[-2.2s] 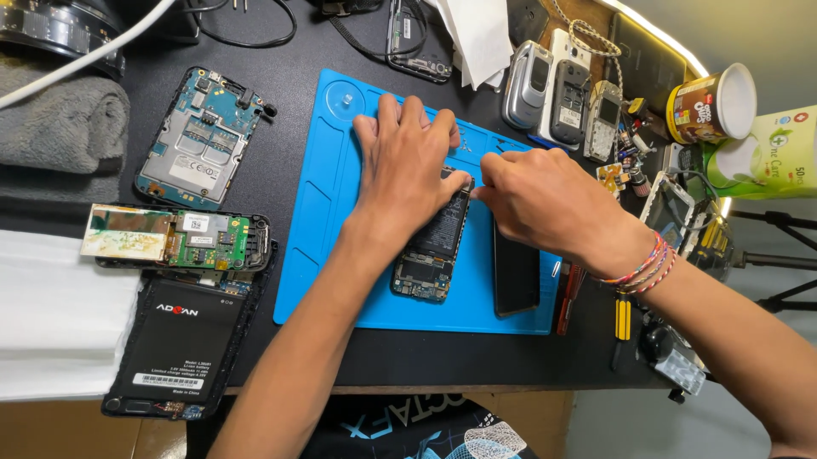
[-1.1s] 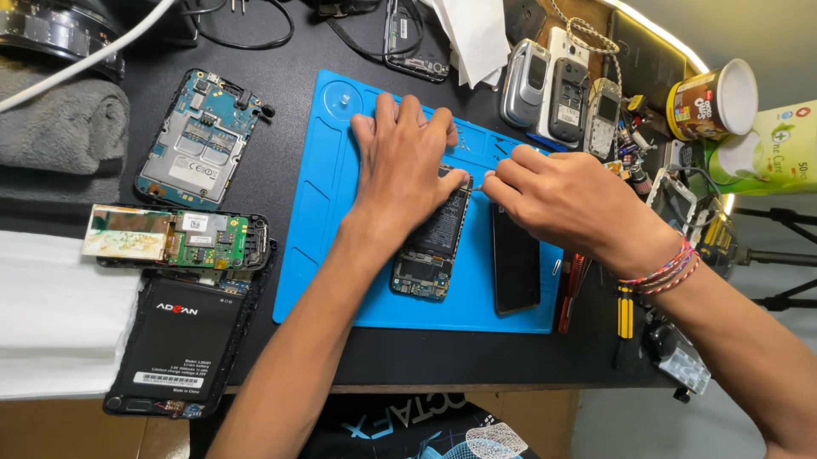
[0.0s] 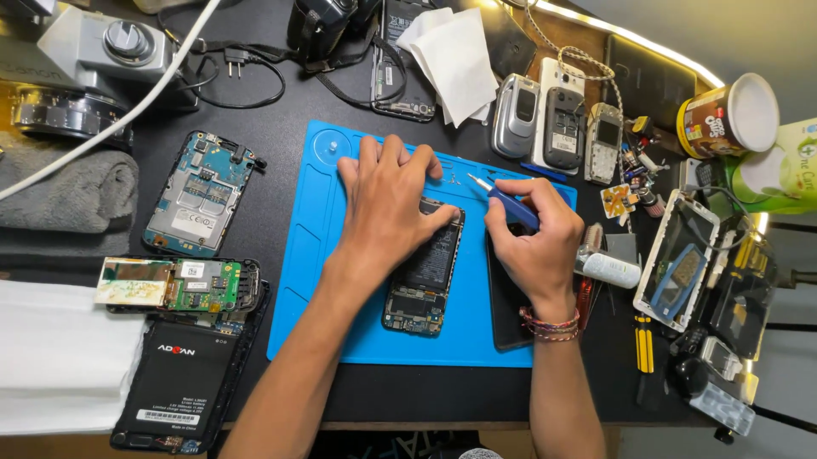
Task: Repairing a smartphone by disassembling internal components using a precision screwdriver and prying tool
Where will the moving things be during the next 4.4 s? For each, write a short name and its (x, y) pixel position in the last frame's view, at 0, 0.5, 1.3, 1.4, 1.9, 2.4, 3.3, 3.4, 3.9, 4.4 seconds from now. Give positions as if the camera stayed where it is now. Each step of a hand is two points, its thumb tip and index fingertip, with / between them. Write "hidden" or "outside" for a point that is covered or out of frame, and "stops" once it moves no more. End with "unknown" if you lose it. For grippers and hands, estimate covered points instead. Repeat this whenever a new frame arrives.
blue precision screwdriver: (507, 203) (510, 207) (533, 212) stops
left hand: (446, 211)/(429, 179) (454, 210)/(439, 178) (475, 188)/(474, 187) (478, 188)/(476, 187) (483, 189)/(484, 183) (470, 183)/(479, 174) (480, 186)/(477, 185) stops
right hand: (497, 196)/(496, 183) (500, 199)/(500, 191) (520, 204)/(520, 195) stops

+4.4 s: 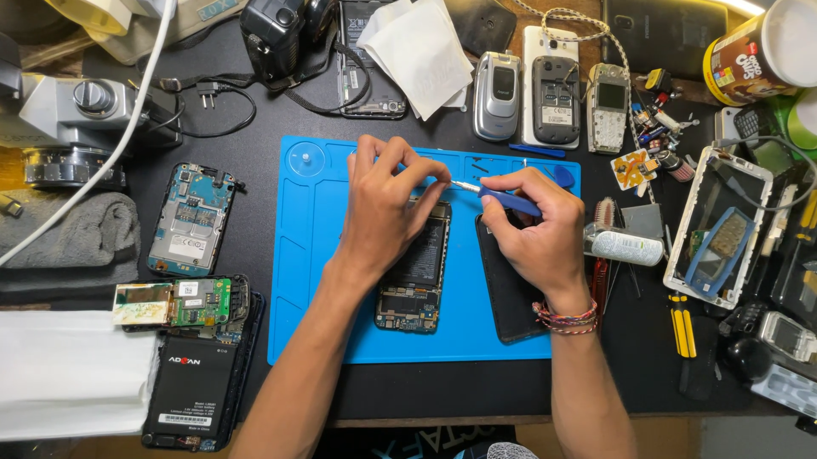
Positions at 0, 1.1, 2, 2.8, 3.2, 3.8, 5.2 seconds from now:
blue precision screwdriver: (503, 198) (504, 213) (480, 190) (472, 190) (471, 190) (470, 189) (467, 171)
left hand: (442, 179)/(441, 182) (400, 186)/(399, 160) (427, 204)/(396, 145) (430, 202)/(399, 145) (432, 201)/(399, 149) (431, 211)/(397, 154) (416, 193)/(403, 145)
right hand: (485, 193)/(480, 183) (482, 211)/(483, 201) (472, 200)/(466, 192) (463, 201)/(459, 190) (461, 201)/(461, 188) (459, 197)/(459, 187) (452, 180)/(454, 172)

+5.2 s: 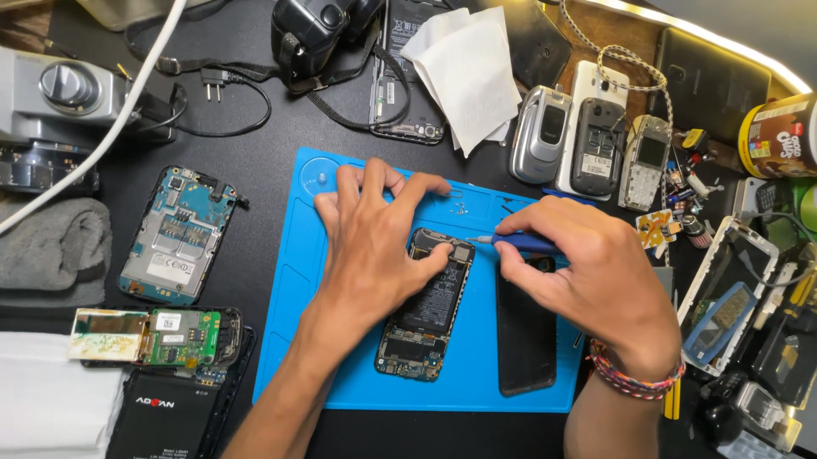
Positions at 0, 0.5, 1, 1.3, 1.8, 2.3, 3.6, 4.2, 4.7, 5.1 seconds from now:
blue precision screwdriver: (518, 241) (502, 236) (487, 234) (482, 229) (484, 229) (485, 236) (449, 240) (459, 235) (477, 224) (477, 222)
left hand: (449, 244)/(444, 190) (443, 241)/(442, 185) (422, 233)/(439, 185) (415, 237)/(437, 187) (417, 224)/(413, 225) (407, 203)/(398, 210) (410, 243)/(396, 212) (409, 242)/(395, 215) stops
right hand: (500, 247)/(503, 238) (482, 241)/(490, 231) (468, 237)/(478, 227) (464, 232)/(469, 220) (469, 233)/(474, 221) (467, 237)/(472, 228) (433, 243)/(436, 230) (443, 237)/(443, 227) (460, 223)/(456, 222) (457, 222)/(455, 219)

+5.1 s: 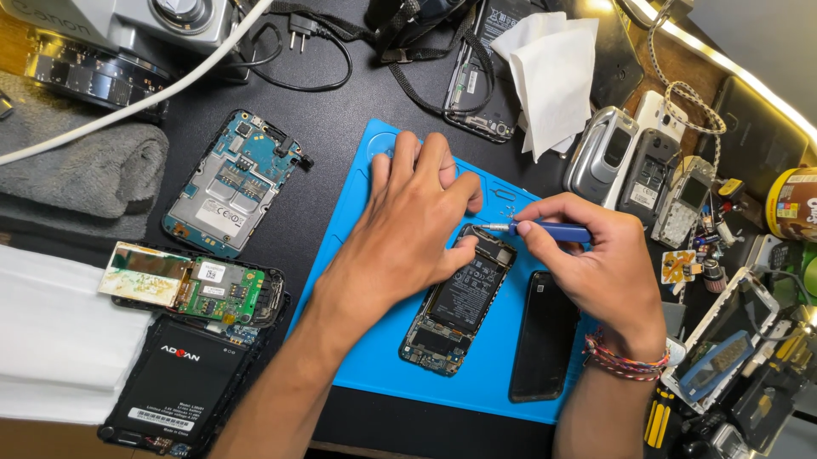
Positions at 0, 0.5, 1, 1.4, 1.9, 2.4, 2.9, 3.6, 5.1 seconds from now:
blue precision screwdriver: (543, 231) (542, 232) (528, 246) (513, 240) (508, 244) (510, 239) (494, 238) (504, 243) (519, 229)
left hand: (467, 233)/(464, 207) (467, 234)/(464, 208) (469, 238)/(465, 209) (467, 238)/(444, 191) (454, 240)/(441, 190) (455, 242)/(445, 191) (451, 245)/(439, 200) (458, 249)/(442, 201) (463, 245)/(449, 207)
right hand: (522, 227)/(519, 224) (522, 228)/(519, 224) (507, 238)/(509, 237) (494, 245)/(506, 238) (489, 244)/(495, 234) (508, 248)/(500, 228) (493, 248)/(507, 240) (488, 254)/(496, 233) (503, 227)/(515, 231)

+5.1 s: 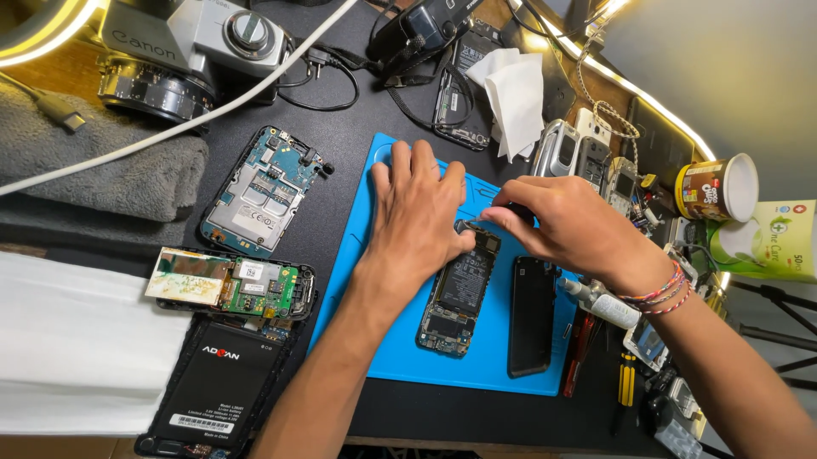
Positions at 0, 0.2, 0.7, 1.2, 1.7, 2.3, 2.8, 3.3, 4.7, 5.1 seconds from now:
blue precision screwdriver: (508, 212) (513, 214) (515, 218) (512, 218) (511, 220) (486, 223) (503, 210) (504, 225) (497, 216) (487, 225)
right hand: (496, 211)/(505, 214) (492, 215)/(497, 213) (496, 217)/(497, 214) (494, 217)/(497, 214) (491, 220)/(496, 215) (501, 228)/(499, 237) (488, 206)/(504, 215) (496, 228)/(501, 228) (495, 222)/(508, 216) (502, 229)/(493, 223)

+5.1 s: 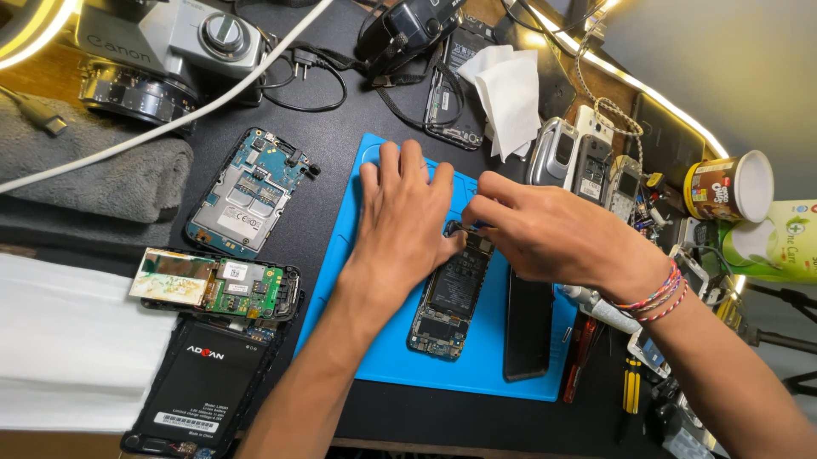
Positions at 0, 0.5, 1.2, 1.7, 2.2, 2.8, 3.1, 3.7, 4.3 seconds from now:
blue precision screwdriver: (475, 226) (481, 227) (488, 223) (454, 226) (457, 229) (473, 225) (487, 219) (516, 253) (523, 259)
left hand: (453, 228)/(436, 197) (461, 280)/(459, 237) (467, 295)/(453, 239) (462, 295)/(449, 239) (460, 295)/(448, 241) (461, 297)/(450, 239) (460, 298)/(451, 237) (461, 248)/(457, 245) (464, 250)/(463, 250)
right hand: (491, 230)/(481, 224) (486, 227)/(486, 219) (473, 240)/(475, 213) (466, 219)/(475, 244) (460, 225)/(475, 231) (474, 231)/(483, 227) (478, 227)/(486, 217) (498, 248)/(496, 245) (505, 252)/(503, 250)

